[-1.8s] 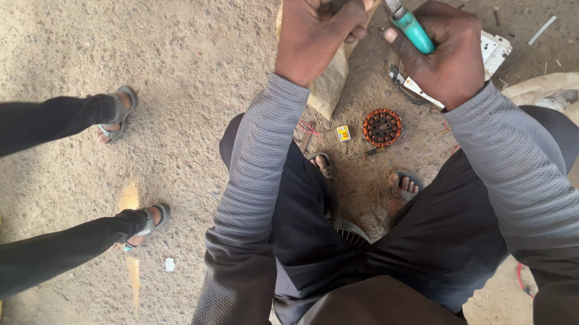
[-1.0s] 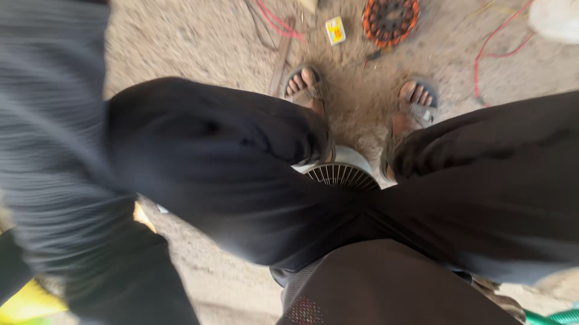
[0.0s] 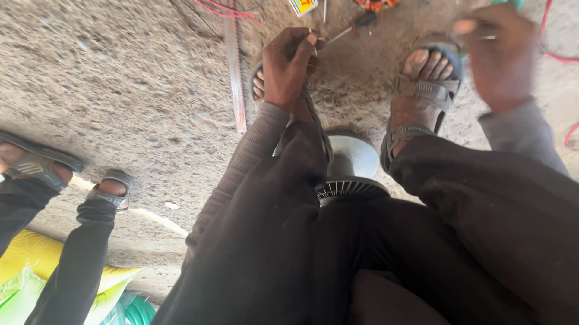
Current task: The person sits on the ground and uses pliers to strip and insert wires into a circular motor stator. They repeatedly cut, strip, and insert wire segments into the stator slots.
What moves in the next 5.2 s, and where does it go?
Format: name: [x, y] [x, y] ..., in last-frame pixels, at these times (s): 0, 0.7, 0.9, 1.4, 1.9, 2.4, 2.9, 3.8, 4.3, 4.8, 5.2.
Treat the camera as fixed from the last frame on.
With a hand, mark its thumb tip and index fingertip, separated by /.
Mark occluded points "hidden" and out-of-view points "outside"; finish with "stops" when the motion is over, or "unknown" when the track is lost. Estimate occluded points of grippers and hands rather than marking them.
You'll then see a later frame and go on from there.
short white insulating sleeve: [315, 50] [354, 59] [357, 68] [332, 79] [349, 79] [347, 78] [349, 76] [349, 76] [352, 70] [353, 63] [352, 64]
left hand: [313, 38]/[314, 36] [350, 65]/[350, 62] [353, 73]/[353, 71] [331, 85]/[330, 85] [349, 86]/[346, 82] [349, 86]/[342, 82] [350, 84]/[345, 78] [350, 83]/[343, 79] [350, 76]/[346, 71] [352, 70]/[347, 64] [350, 70]/[346, 63]
right hand: [462, 33]/[464, 25] [379, 52]/[372, 52] [376, 57]/[370, 55] [357, 95]/[348, 84] [361, 70]/[354, 65] [359, 72]/[353, 69] [363, 68]/[356, 66] [358, 73]/[353, 68] [358, 64]/[353, 64] [370, 48]/[356, 51] [365, 60]/[362, 44]

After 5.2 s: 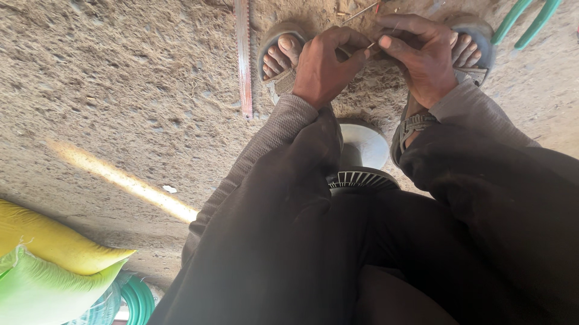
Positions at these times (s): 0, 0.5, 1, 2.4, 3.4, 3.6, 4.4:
short white insulating sleeve: [370, 46] [373, 46] [375, 44] [380, 29] [374, 37] [375, 40] [413, 11]
left hand: [368, 54]/[363, 45] [370, 54]/[365, 47] [370, 52]/[364, 45] [376, 37]/[371, 33] [361, 48]/[357, 42] [367, 55]/[363, 50] [395, 68]/[394, 62]
right hand: [385, 43]/[382, 25] [382, 42]/[383, 29] [387, 32]/[374, 32] [390, 24]/[390, 21] [392, 26]/[388, 25] [392, 28]/[390, 29] outside

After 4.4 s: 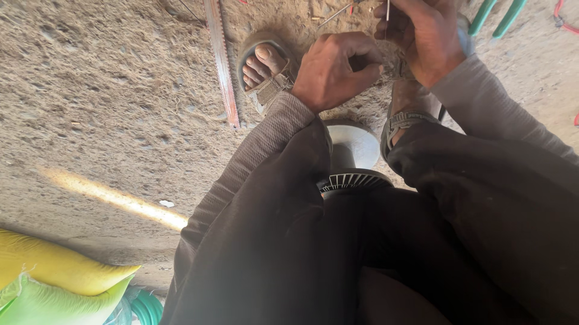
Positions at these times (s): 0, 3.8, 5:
right hand: outside [365, 49]/[363, 46] [355, 58]/[351, 51]

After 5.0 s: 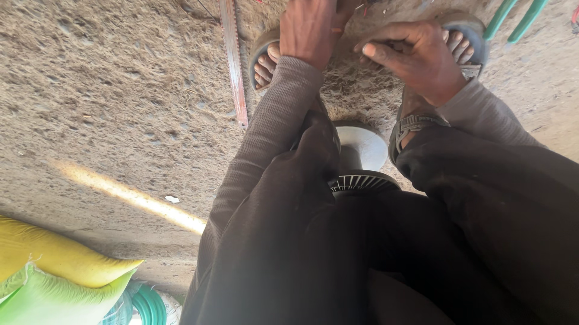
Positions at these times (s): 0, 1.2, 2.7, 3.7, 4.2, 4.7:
short white insulating sleeve: hidden [362, 59] [364, 52] [364, 45] [363, 35] hidden
left hand: [342, 16]/outside [358, 69]/[353, 62] [363, 64]/[354, 60] [363, 56]/[355, 52] [362, 45]/[355, 34] [348, 38]/[343, 27]
right hand: [367, 54]/[363, 47] [378, 39]/[366, 37] [375, 39]/[367, 27] [373, 36]/[362, 30] [377, 20]/[368, 19] [380, 5]/[368, 2]

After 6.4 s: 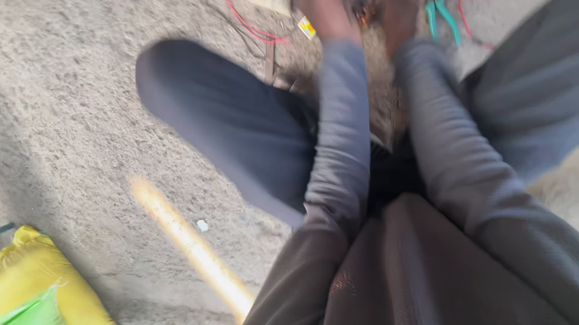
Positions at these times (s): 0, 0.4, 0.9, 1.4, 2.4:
left hand: outside [351, 37]/[340, 32] [351, 48]/[347, 48] [349, 46]/[345, 44] [336, 38]/[338, 36]

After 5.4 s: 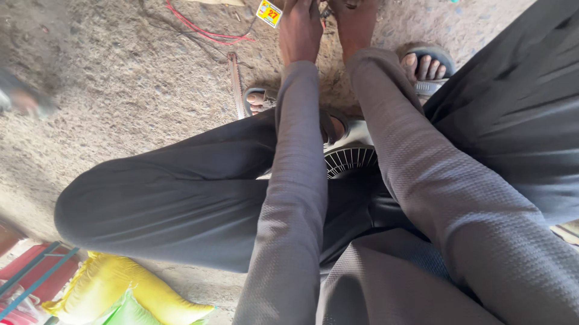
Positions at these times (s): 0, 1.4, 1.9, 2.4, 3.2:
left hand: outside outside outside outside [240, 32]/[233, 17]

